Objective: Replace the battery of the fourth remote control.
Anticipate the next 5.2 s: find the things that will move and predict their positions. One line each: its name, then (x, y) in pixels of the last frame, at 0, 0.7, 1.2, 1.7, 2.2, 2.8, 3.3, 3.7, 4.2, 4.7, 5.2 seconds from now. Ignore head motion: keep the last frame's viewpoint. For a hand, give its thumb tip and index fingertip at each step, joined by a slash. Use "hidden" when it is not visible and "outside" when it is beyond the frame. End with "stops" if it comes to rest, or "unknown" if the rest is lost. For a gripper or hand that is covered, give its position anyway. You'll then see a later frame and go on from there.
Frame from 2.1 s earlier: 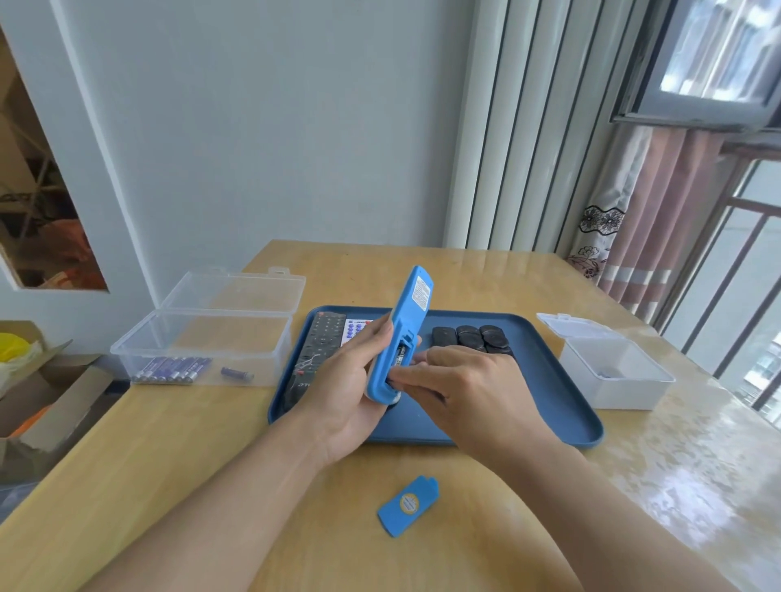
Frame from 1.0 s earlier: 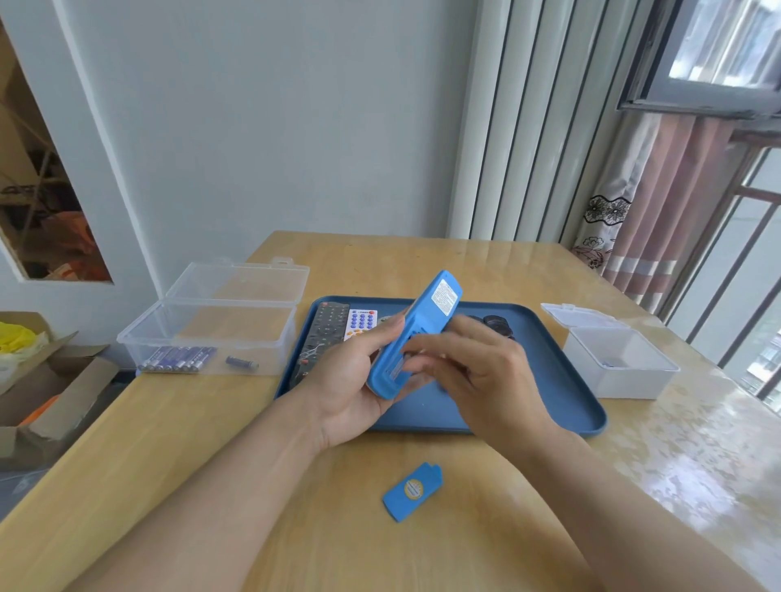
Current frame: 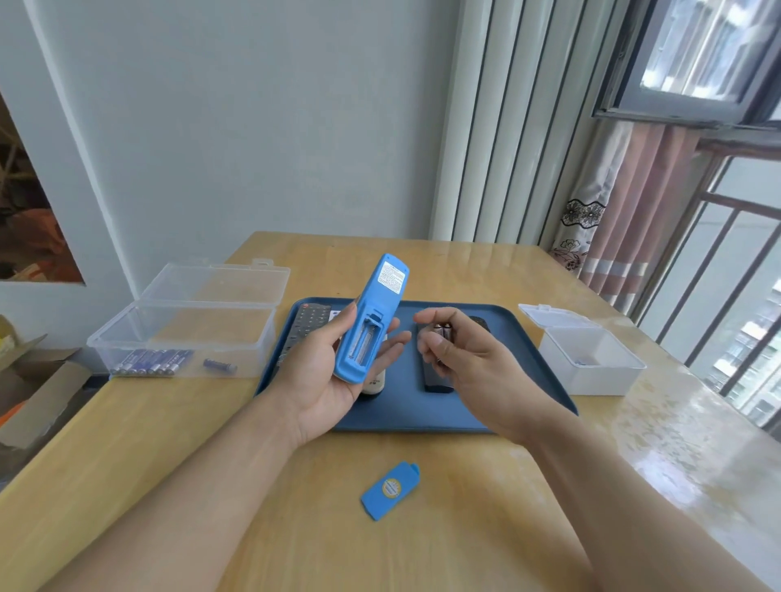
blue and white remote control: (372, 319) (372, 318) (373, 319) (372, 318) (278, 273) (118, 276) (84, 279) (78, 283) (78, 287) (234, 301) (314, 302)
purple battery: (218, 365) (218, 365) (218, 365) (218, 365) (218, 365) (224, 366) (190, 341) (184, 327) (176, 310) (326, 307) (379, 321)
purple battery: hidden hidden hidden hidden hidden hidden hidden hidden (169, 316) (317, 303) (372, 316)
left hand: (354, 309)/(383, 310) (355, 306)/(386, 304) (357, 307)/(387, 305) (356, 307)/(385, 304) (251, 272)/(285, 263) (92, 276)/(120, 261) (62, 279)/(86, 272) (51, 285)/(76, 276) (50, 290)/(77, 276) (203, 296)/(240, 288) (286, 294)/(321, 291)
right hand: (429, 335)/(414, 323) (601, 354)/(588, 342) (589, 357)/(597, 349) (602, 348)/(595, 330) (413, 280)/(404, 286) (210, 351)/(226, 345) (210, 325)/(180, 340) (190, 332)/(172, 348) (175, 325)/(180, 318) (317, 310)/(301, 293) (376, 322)/(365, 309)

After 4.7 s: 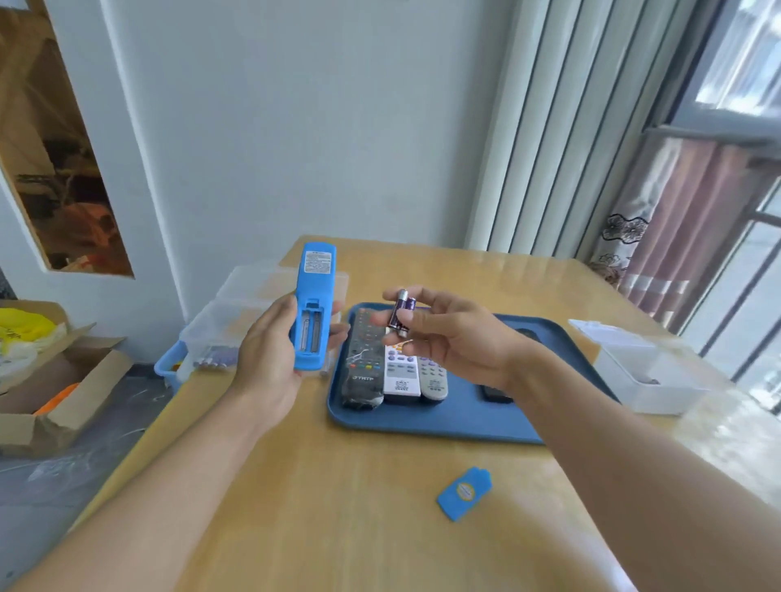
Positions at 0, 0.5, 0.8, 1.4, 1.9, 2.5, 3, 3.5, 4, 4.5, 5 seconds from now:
blue and white remote control: (315, 305) (385, 309) (380, 314) (417, 318) (424, 324) (399, 313) (392, 319) (371, 305) (222, 267) (176, 269) (154, 277)
purple battery: (408, 316) (455, 331) (455, 339) (478, 344) (475, 348) (469, 349) (464, 351) (457, 353) (312, 283) (278, 365) (278, 365)
purple battery: (398, 311) (447, 326) (448, 328) (440, 334) (426, 353) (405, 350) (397, 350) (379, 338) (244, 305) (202, 295) (181, 302)
left hand: (288, 299)/(319, 293) (361, 301)/(391, 299) (359, 306)/(388, 304) (409, 313)/(427, 306) (424, 324)/(442, 311) (404, 330)/(413, 309) (392, 326)/(405, 312) (379, 309)/(383, 304) (228, 278)/(239, 267) (184, 279)/(189, 261) (147, 279)/(157, 265)
right hand: (399, 318)/(383, 302) (450, 332)/(441, 320) (447, 331)/(444, 321) (447, 334)/(450, 331) (433, 349)/(432, 340) (463, 302)/(448, 323) (476, 303)/(427, 316) (448, 335)/(438, 339) (303, 293)/(302, 284) (270, 336)/(261, 346) (265, 327)/(267, 328)

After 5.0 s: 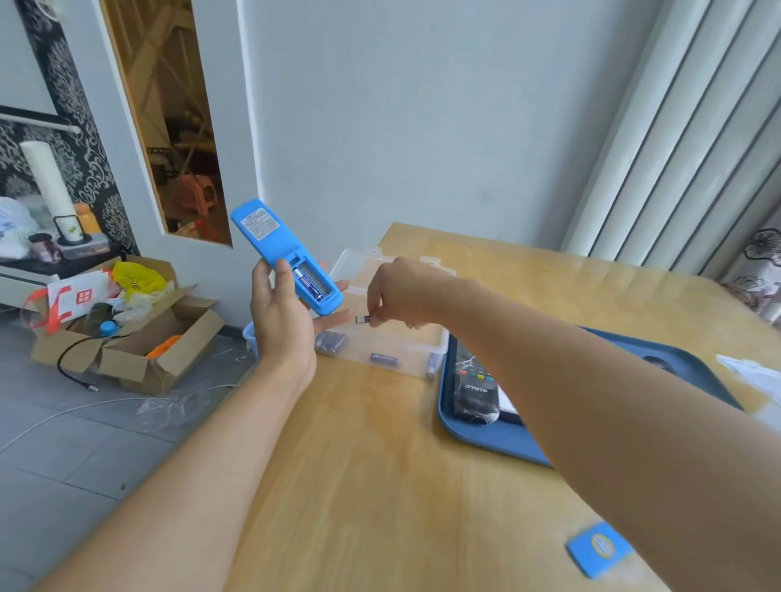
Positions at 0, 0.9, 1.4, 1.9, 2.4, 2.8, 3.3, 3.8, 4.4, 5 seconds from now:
blue and white remote control: (287, 258) (569, 319) (566, 317) (563, 316) (553, 314) (547, 310) (549, 318) (550, 322) (547, 329) (570, 338)
blue battery cover: (599, 548) (599, 548) (599, 548) (599, 548) (599, 548) (599, 548) (599, 548) (599, 548) (590, 415) (590, 346)
purple battery: (307, 284) (549, 349) (550, 350) (547, 349) (543, 346) (543, 344) (537, 350) (532, 355) (521, 356) (537, 361)
purple battery: (365, 319) (606, 343) (587, 351) (565, 353) (561, 344) (562, 343) (552, 351) (542, 355) (531, 357) (545, 365)
left hand: (283, 259)/(289, 245) (542, 316)/(561, 306) (555, 325)/(560, 302) (543, 323)/(559, 297) (535, 323)/(545, 306) (533, 325)/(540, 309) (547, 351)/(542, 315) (537, 345)/(546, 312) (537, 336)/(549, 308) (541, 329)/(564, 332)
right hand: (376, 318)/(376, 318) (605, 346)/(622, 328) (586, 360)/(602, 357) (576, 369)/(579, 352) (577, 363)/(584, 344) (576, 365)/(575, 350) (560, 371)/(582, 362) (563, 390)/(589, 384) (589, 434)/(618, 424) (598, 353)/(600, 347)

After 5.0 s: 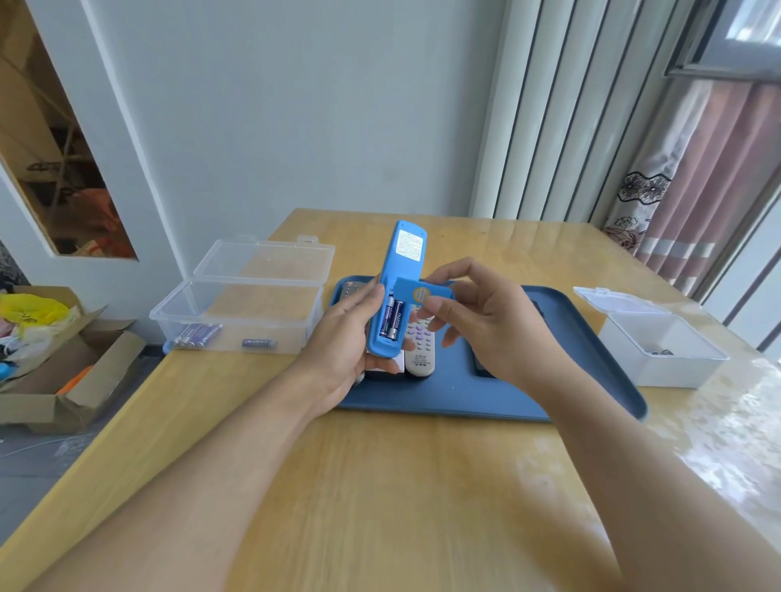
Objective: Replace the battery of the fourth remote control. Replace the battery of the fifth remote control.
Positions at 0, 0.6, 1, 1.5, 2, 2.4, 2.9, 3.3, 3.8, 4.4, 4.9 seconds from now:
blue and white remote control: (398, 288) (407, 292) (420, 291) (415, 288) (448, 271) (460, 327) (454, 321) (458, 327) (463, 345) stops
blue battery cover: (423, 293) (414, 323) (408, 327) (411, 329) hidden hidden hidden hidden hidden hidden hidden
slim black remote control: (483, 363) (483, 363) (483, 363) (483, 363) (483, 363) (483, 363) (483, 363) (483, 363) (483, 363) (483, 363) (432, 280)
left hand: (384, 286)/(410, 286) (388, 284)/(417, 294) (395, 288)/(430, 295) (400, 293)/(441, 289) (444, 343)/(418, 269) (431, 353)/(428, 310) (427, 351)/(420, 320) (428, 352)/(421, 322) (449, 353)/(458, 337) (449, 365)/(463, 349) (434, 291)/(460, 296)
right hand: (428, 298)/(429, 292) (419, 312)/(430, 302) (413, 315)/(420, 301) (414, 314)/(441, 308) (440, 287)/(429, 286) (449, 316)/(449, 293) (455, 316)/(461, 326) (452, 318)/(462, 329) (482, 353)/(479, 350) (474, 369)/(496, 363) (469, 289)/(476, 307)

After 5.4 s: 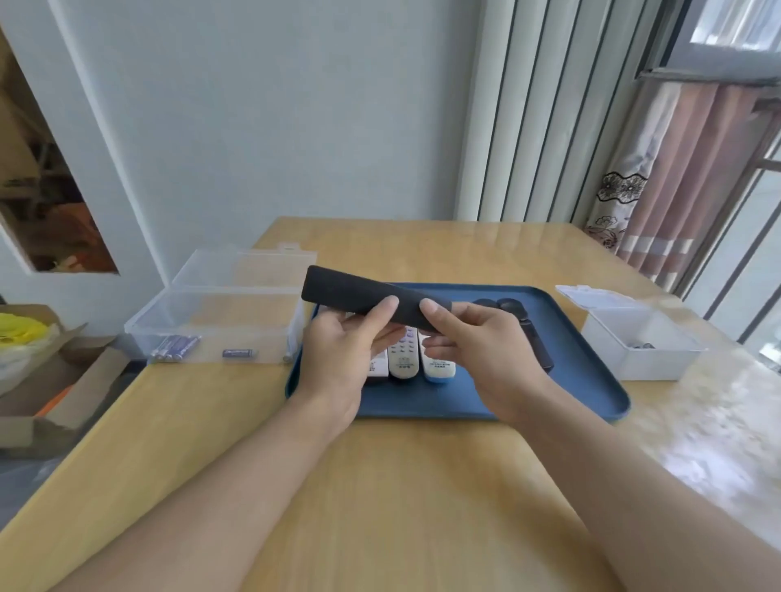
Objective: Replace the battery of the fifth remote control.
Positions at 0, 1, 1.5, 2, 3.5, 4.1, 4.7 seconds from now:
slim black remote control: (376, 302) (315, 283) (351, 305) (386, 317) (363, 307) (387, 326) (390, 324)
black battery cover: (430, 314) (418, 328) (406, 442) stops
used purple battery: hidden (349, 321) (350, 338) (384, 354) (428, 345) hidden hidden
used purple battery: hidden (359, 313) (363, 338) (397, 353) (368, 339) (385, 350) (385, 354)
left hand: (389, 304)/(390, 302) (324, 273)/(335, 285) (340, 285)/(373, 293) (370, 297)/(418, 312) (359, 283)/(379, 291) (382, 295)/(426, 322) (379, 302)/(410, 318)
right hand: (425, 303)/(420, 319) (422, 324)/(434, 323) (392, 421)/(423, 397) (387, 362)/(382, 337) (424, 331)/(413, 332) (383, 371)/(376, 359) (390, 371)/(375, 373)

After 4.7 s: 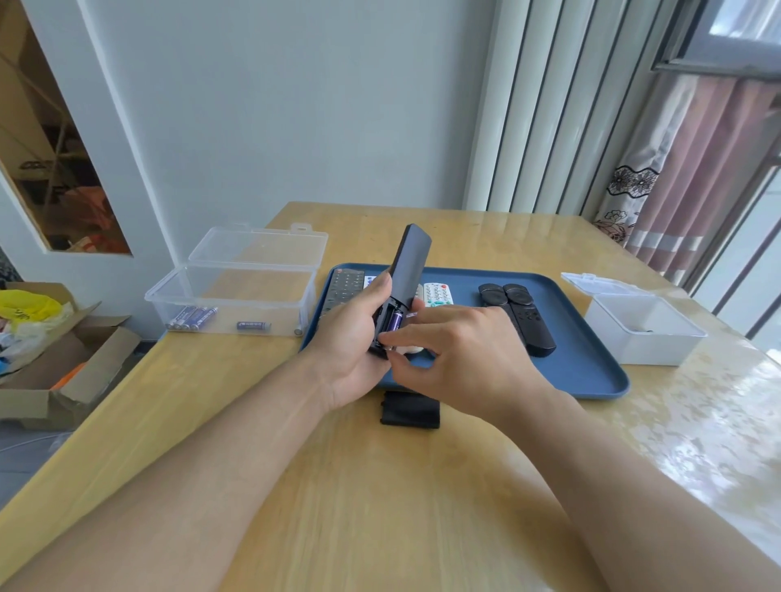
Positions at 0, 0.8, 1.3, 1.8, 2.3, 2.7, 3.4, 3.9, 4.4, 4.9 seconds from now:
purple battery: (253, 326) (253, 326) (253, 326) (253, 326) (253, 326) (253, 326) (253, 326) (253, 326) (255, 320) (238, 291)
slim black remote control: (402, 288) (403, 293) (406, 306) (386, 285) (460, 277) (456, 280) (371, 264) (186, 229) (172, 248) (120, 252)
used purple battery: (394, 325) (386, 344) (444, 325) (499, 307) hidden hidden hidden hidden hidden hidden
left hand: (389, 277)/(418, 294) (394, 277)/(436, 298) (398, 288)/(434, 306) (377, 271)/(411, 286) (451, 260)/(481, 275) (448, 260)/(476, 277) (356, 253)/(385, 259) (170, 219)/(200, 225) (157, 242)/(191, 245) (102, 243)/(143, 243)
right hand: (398, 341)/(384, 343) (387, 343)/(379, 329) (410, 295)/(404, 299) (465, 277)/(468, 287) (631, 303)/(613, 293) (615, 326)/(625, 315) (618, 269)/(617, 274) (288, 278)/(270, 280) (238, 326)/(258, 321) (253, 290)/(240, 299)

